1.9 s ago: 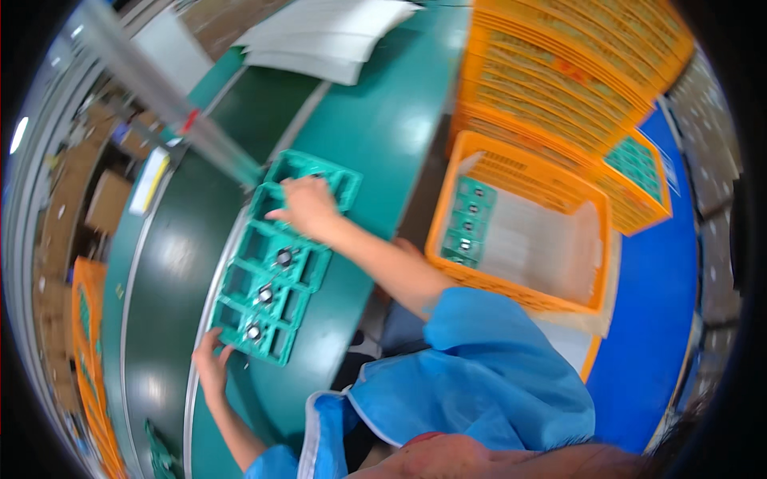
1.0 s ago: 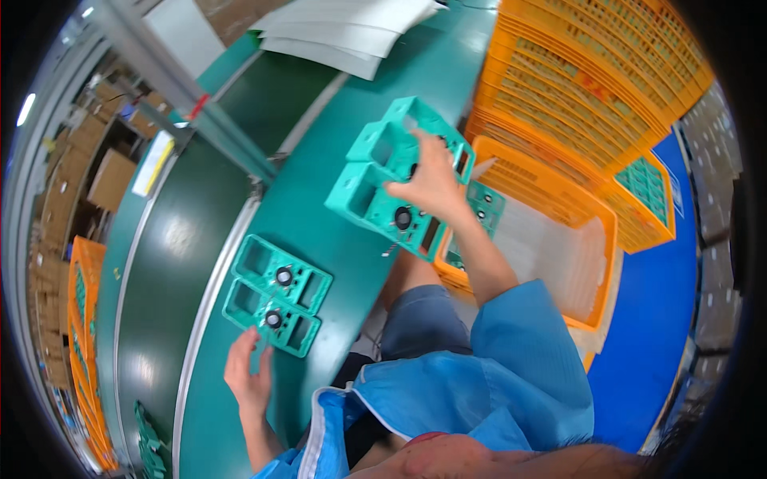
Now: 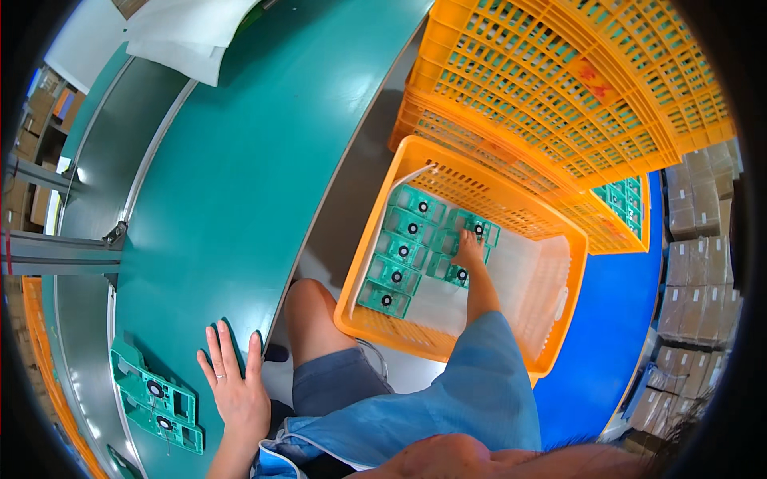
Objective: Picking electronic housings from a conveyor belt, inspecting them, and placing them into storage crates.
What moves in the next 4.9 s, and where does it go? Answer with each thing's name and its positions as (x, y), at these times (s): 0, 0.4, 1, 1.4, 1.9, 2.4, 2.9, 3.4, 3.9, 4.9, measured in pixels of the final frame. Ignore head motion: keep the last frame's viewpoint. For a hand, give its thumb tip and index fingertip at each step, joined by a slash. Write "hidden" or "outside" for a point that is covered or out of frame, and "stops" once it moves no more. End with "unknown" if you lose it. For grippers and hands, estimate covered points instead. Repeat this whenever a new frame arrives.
pair of green housings: (156, 401) (156, 401) (156, 401) (156, 401) (156, 401) (168, 390) (96, 407) (458, 294) (441, 298) hidden
left hand: (249, 370)/(250, 334) (248, 375)/(250, 340) (250, 372)/(256, 338) (249, 370)/(256, 336) (274, 357)/(273, 319) (298, 353)/(278, 316) (281, 365)/(266, 321) (258, 363)/(267, 324) (246, 371)/(261, 329) (228, 367)/(192, 327)
right hand: (451, 263)/(460, 230) (451, 260)/(457, 230) (445, 258)/(442, 241) (445, 259)/(446, 240) (223, 355)/(204, 341) (159, 387)/(160, 373) (103, 375)/(110, 365) (454, 295)/(457, 292) (434, 297)/(437, 297) (184, 317)/(167, 317)

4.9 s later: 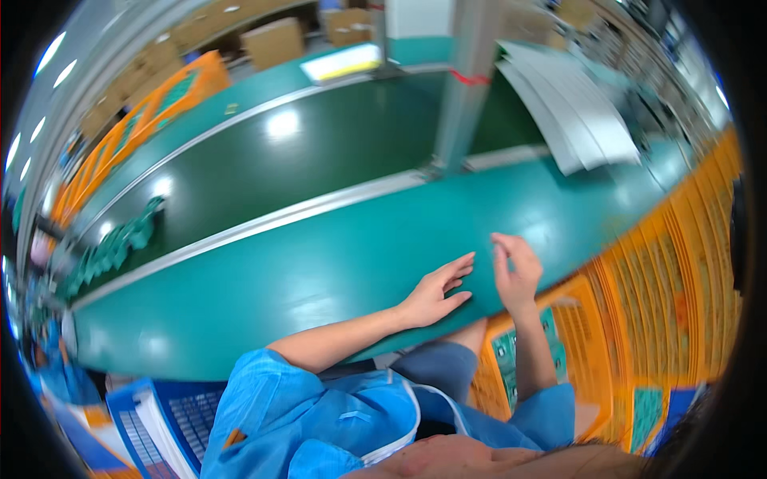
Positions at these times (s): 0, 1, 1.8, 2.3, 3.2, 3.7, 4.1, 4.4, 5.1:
green housing with round speaker: (146, 223) (182, 201) (282, 279) (288, 278) (281, 288) (355, 251) (445, 231) stops
green housing with round speaker: hidden (127, 239) (127, 239) (127, 239) (127, 239) (127, 239) (127, 239) (141, 229) (233, 251)
left hand: (465, 299)/(471, 259) (183, 223)/(178, 223) (292, 294)/(292, 255) (295, 289)/(295, 276) (295, 286)/(260, 247) (264, 267)/(259, 244) (165, 239)/(158, 230) (145, 247)/(134, 240) (224, 260)/(216, 249)
right hand: (502, 253)/(500, 243) (319, 246)/(313, 242) (335, 302)/(331, 299) (336, 306)/(333, 294) (333, 313)/(328, 297) (408, 255)/(400, 261) (490, 239)/(490, 247) (517, 249)/(521, 232) (355, 290)/(350, 266)

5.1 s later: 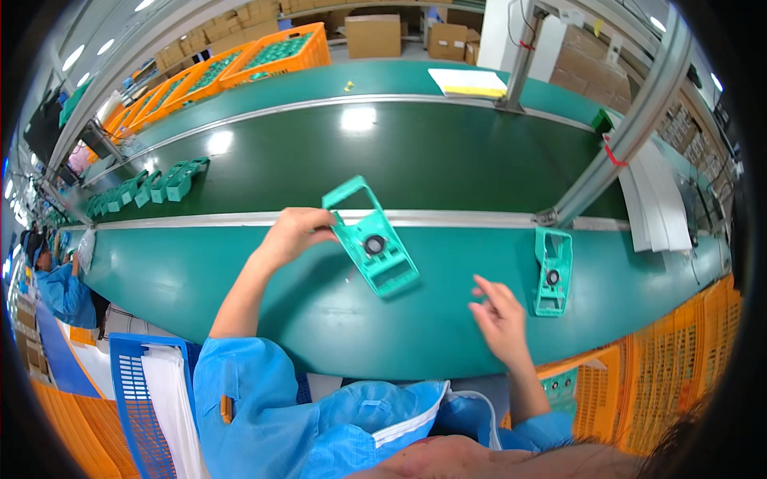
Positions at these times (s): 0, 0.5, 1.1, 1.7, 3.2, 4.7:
green housing with round speaker: (370, 237) (445, 298) (438, 305) (506, 276) (532, 277) (532, 277)
green housing with round speaker: (186, 177) (186, 177) (186, 177) (186, 177) (254, 158) (437, 294)
left hand: (335, 239)/(332, 226) (402, 305)/(406, 283) (419, 303)/(421, 297) (420, 301)/(430, 277) (237, 186)/(232, 181) (410, 302)/(410, 268)
right hand: (472, 306)/(475, 283) (460, 326)/(457, 320) (450, 336)/(449, 329) (516, 296)/(516, 298) (550, 291)/(551, 280) (446, 341)/(447, 327)

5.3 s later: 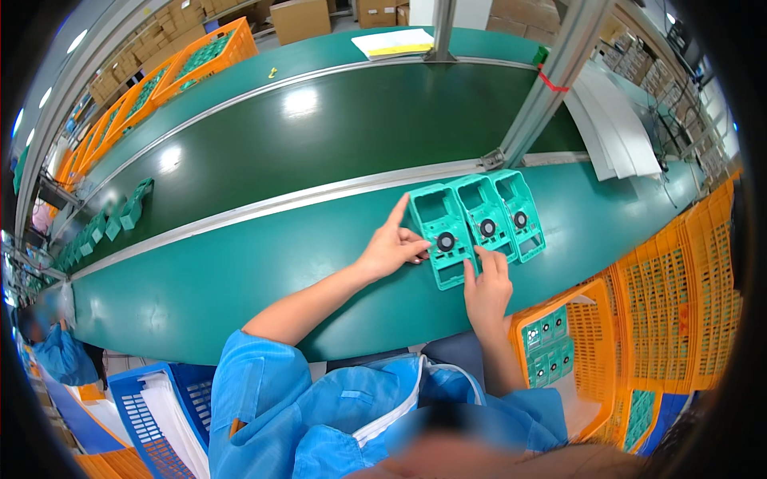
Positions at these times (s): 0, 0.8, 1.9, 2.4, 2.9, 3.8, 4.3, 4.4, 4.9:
green housing with round speaker: (135, 204) (142, 197) (337, 272) (388, 261) (403, 249) stops
green housing with round speaker: (116, 219) (116, 219) (116, 219) (116, 219) (116, 219) (115, 207) (263, 253) (291, 275) (350, 272)
left hand: (425, 244)/(402, 198) (149, 213)/(132, 210) (303, 265)/(305, 252) (355, 257)/(355, 239) (274, 205)/(271, 184) (132, 228)/(122, 223) (240, 261)/(239, 255) (265, 272)/(264, 265) (310, 249)/(316, 241)
right hand: (472, 262)/(478, 250) (381, 313)/(373, 306) (376, 307)/(373, 288) (418, 296)/(421, 283) (363, 338)/(353, 330) (379, 361)/(371, 349) (346, 333)/(341, 328) (351, 342)/(344, 337) (471, 313)/(466, 306)

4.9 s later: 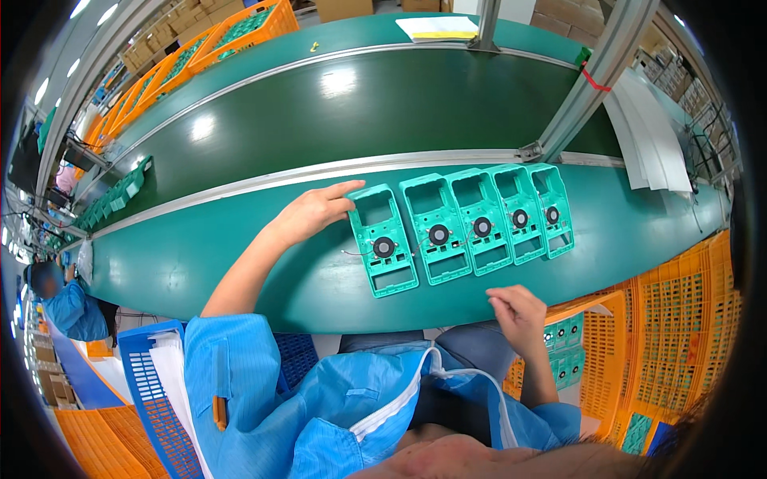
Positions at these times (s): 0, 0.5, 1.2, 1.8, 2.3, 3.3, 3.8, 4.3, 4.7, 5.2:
green housing with round speaker: (551, 211) (548, 205) (550, 209) (596, 243) (599, 401) (557, 410) (569, 404) stops
green housing with round speaker: (519, 214) (519, 214) (511, 213) (568, 251) (585, 402) (546, 413) (555, 410) stops
green housing with round speaker: (481, 222) (481, 222) (482, 223) (546, 271) (565, 408) (528, 418) (543, 414) stops
green housing with round speaker: (436, 229) (436, 229) (436, 229) (436, 229) (436, 229) (436, 229) (436, 229) (436, 229) (447, 220) (627, 360)
green housing with round speaker: (382, 241) (387, 237) (394, 237) (390, 235) (390, 235) (390, 235) (390, 235) (390, 235) (396, 232) (608, 369)
left hand: (343, 217)/(350, 210) (349, 255)/(335, 218) (363, 247)/(349, 207) (321, 216)/(309, 187) (528, 306)/(572, 272) (548, 273)/(584, 255) (558, 277)/(589, 260) (538, 327)/(561, 309) (485, 342)/(510, 325) (517, 306)/(558, 280)
right hand: (496, 300)/(492, 292) (547, 238)/(551, 223) (493, 195)/(536, 181) (537, 243)/(583, 224) (571, 400)/(597, 392) (531, 414)/(553, 403) (563, 371)/(580, 366) (544, 301)/(552, 290) (410, 208)/(417, 210) (612, 366)/(614, 365)

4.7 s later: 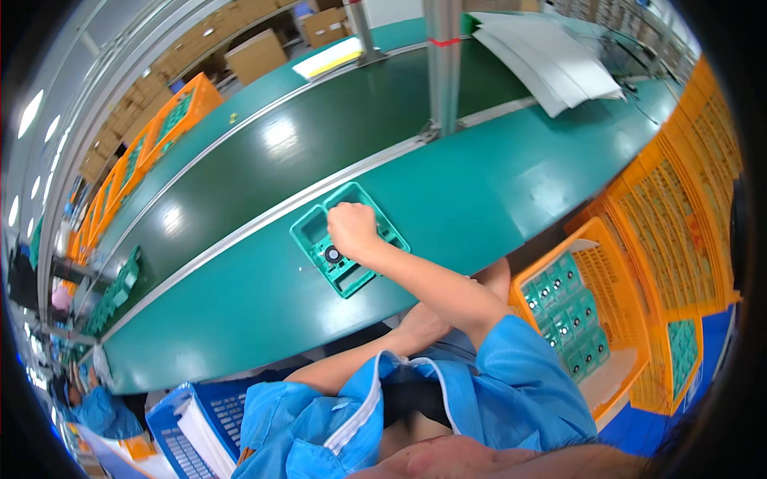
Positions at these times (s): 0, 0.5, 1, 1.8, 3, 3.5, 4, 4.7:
green housing with round speaker: (369, 224) (620, 275) (556, 381) (554, 379) (556, 382) (555, 386) (559, 380) (559, 380)
green housing with round speaker: (331, 251) (602, 293) (542, 392) (537, 389) (539, 393) (539, 396) (550, 392) (550, 392)
left hand: (454, 317)/(471, 293) (471, 273)/(499, 232) (474, 255)/(503, 217) (475, 248)/(504, 214) (476, 249)/(505, 215) unknown
right hand: (334, 227)/(342, 226) (607, 288)/(610, 285) (545, 386)/(546, 385) (537, 404)/(534, 402) (538, 405)/(538, 407) (536, 407)/(539, 409) (520, 375)/(517, 372) (514, 363)/(518, 370)

